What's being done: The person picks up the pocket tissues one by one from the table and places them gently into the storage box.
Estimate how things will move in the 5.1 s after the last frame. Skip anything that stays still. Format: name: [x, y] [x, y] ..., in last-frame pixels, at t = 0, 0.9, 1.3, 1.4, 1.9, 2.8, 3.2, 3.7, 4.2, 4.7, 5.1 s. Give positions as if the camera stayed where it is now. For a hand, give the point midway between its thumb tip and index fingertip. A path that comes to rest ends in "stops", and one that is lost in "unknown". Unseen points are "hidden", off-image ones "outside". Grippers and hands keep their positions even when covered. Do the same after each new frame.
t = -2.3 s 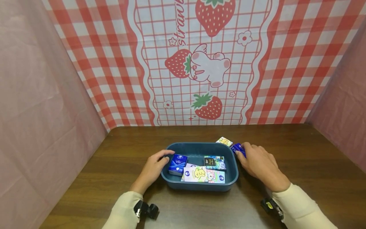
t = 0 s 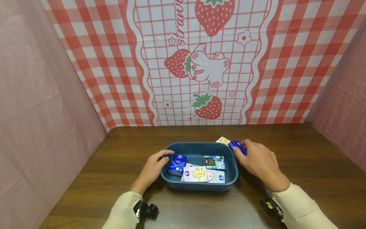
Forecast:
dark blue pocket tissue pack: [238, 148] [236, 147] [235, 147] [235, 147] [234, 147] [229, 149] [228, 149] [227, 149] [224, 149] stops
right hand: [241, 146] [239, 145] [237, 145] [237, 145] [235, 145] [231, 147] [231, 148] [229, 149] [226, 150] [225, 150] [224, 152]

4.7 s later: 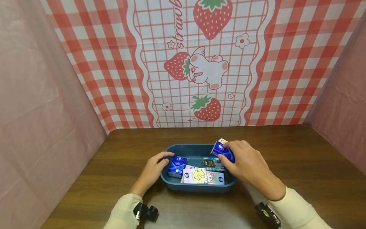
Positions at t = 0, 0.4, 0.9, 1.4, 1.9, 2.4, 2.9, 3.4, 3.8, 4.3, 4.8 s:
dark blue pocket tissue pack: [222, 151] [221, 152] [218, 155] [214, 158] [208, 163] [206, 164] [202, 166] [200, 166] [199, 165] [196, 161] [195, 159]
right hand: [224, 151] [223, 153] [219, 156] [216, 160] [209, 166] [208, 167] stops

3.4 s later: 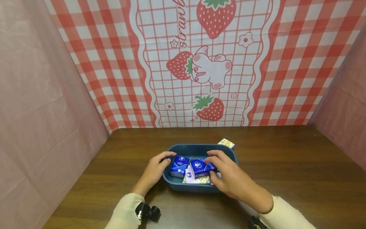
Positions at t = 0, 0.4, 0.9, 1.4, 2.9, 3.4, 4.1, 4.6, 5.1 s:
dark blue pocket tissue pack: [202, 166] [201, 166] [198, 161] [197, 159] stops
right hand: [209, 167] [209, 168] [209, 166] [209, 168] [212, 166] [216, 163] [223, 157] [231, 149] [236, 148]

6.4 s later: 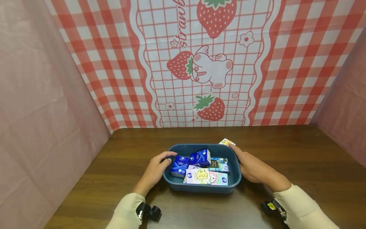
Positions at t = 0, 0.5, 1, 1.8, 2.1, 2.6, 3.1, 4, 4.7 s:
lilac pocket tissue pack with yellow cartoon: [227, 143] [229, 143] [228, 144] [231, 144] [235, 146] [236, 148] [240, 150] stops
right hand: [231, 153] [231, 155] [235, 155] [232, 155] [237, 156] [240, 157] [244, 160] stops

